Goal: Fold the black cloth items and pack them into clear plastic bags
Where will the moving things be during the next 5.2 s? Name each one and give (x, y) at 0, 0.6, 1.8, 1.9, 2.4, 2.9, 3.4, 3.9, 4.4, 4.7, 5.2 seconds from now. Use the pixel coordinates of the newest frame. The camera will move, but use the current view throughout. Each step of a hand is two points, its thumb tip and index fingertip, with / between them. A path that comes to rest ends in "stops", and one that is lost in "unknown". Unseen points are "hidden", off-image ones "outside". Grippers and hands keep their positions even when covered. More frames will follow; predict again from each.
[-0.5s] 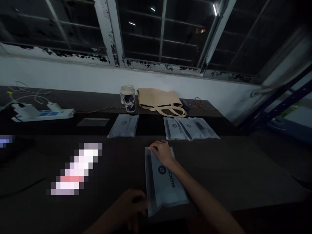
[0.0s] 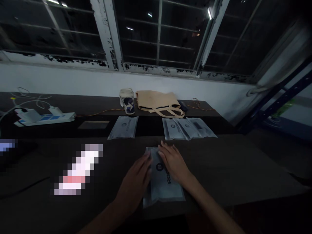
clear plastic bag with logo: (163, 177) (161, 177) (145, 127) stops
clear plastic bag with logo: (173, 129) (173, 129) (173, 129) (173, 129) (173, 129) (183, 161) (180, 175) (176, 175) (166, 172) (189, 169) (198, 170)
black cloth: hidden hidden hidden hidden hidden (184, 161) (181, 175) (177, 175) (167, 173) (138, 168) (161, 165)
left hand: (150, 170)/(153, 159) (162, 169)/(162, 156) (143, 125)/(137, 125) (143, 124)/(137, 124) (170, 137)/(167, 140) (184, 181)/(180, 190) (159, 150)/(155, 157) (154, 170)/(155, 171) (156, 164)/(157, 169) (136, 157)/(136, 162) (157, 160)/(154, 151)
right hand: (161, 153)/(158, 146) (164, 166)/(163, 154) (182, 180)/(178, 173) (182, 180)/(178, 173) (182, 179)/(178, 174) (186, 173)/(178, 190) (177, 191)/(178, 211) (195, 173)/(193, 178) (177, 150)/(174, 160) (196, 153)/(197, 157) (185, 170)/(188, 154)

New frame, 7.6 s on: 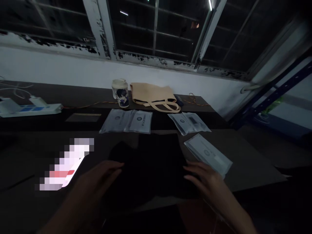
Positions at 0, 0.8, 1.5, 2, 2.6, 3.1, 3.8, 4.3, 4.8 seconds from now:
black cloth: (152, 168) (152, 165) (148, 169) (143, 177) (145, 176) (143, 175) (141, 170) (146, 173) (146, 154)
right hand: (186, 179)/(182, 169) (159, 150)/(163, 137) (166, 189)/(163, 165) (117, 153)/(116, 148) (118, 144)/(116, 143) (111, 146)/(115, 142) (143, 190)/(145, 168) (201, 196)/(194, 186) (176, 134)/(175, 135)

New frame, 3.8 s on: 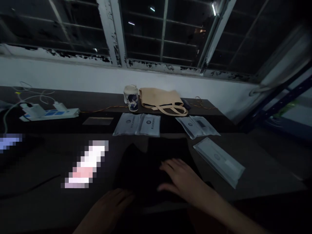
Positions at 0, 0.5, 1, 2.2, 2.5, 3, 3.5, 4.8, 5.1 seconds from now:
black cloth: (155, 171) (160, 174) (158, 156) (157, 151) (158, 159) (163, 161) (156, 163) (158, 163) (159, 163)
left hand: (122, 219)/(135, 198) (118, 196)/(122, 190) (132, 149)/(130, 153) (142, 151)/(144, 144) (145, 173)/(149, 161) (159, 164)/(162, 151) (134, 157)/(128, 157) (124, 166)/(126, 156) (125, 165)/(127, 157)
right hand: (159, 190)/(159, 170) (215, 200)/(208, 190) (186, 137)/(185, 139) (171, 150)/(172, 141) (174, 161)/(175, 148) (174, 165)/(175, 151) (175, 165)/(175, 150) (158, 153)/(157, 149) (160, 150)/(159, 150)

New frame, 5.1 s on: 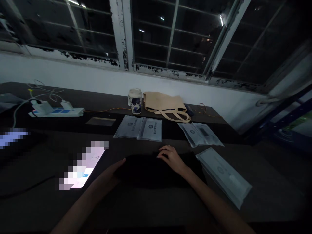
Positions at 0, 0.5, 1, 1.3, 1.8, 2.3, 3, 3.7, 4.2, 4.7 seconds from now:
left hand: (122, 169)/(126, 161) (122, 176)/(132, 173) (120, 164)/(125, 164) (109, 182)/(110, 176) (84, 189)/(63, 180) (90, 192)/(80, 183) (91, 189)/(87, 179) (94, 188)/(82, 180) (94, 187)/(79, 181) (90, 188)/(86, 178)
right hand: (159, 156)/(158, 157) (160, 151)/(160, 153) (167, 150)/(171, 148) (168, 152)/(172, 148) (165, 177)/(167, 161) (167, 177)/(163, 171) (163, 174)/(164, 164) (163, 174)/(164, 163) stops

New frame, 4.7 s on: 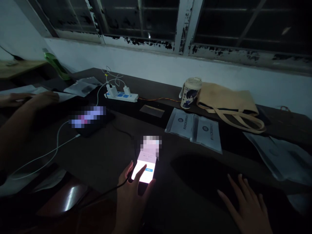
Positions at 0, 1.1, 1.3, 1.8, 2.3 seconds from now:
left hand: (150, 179)/(145, 166) (148, 175)/(137, 159) (153, 176)/(140, 158) (147, 168)/(140, 155) (147, 156)/(144, 145)

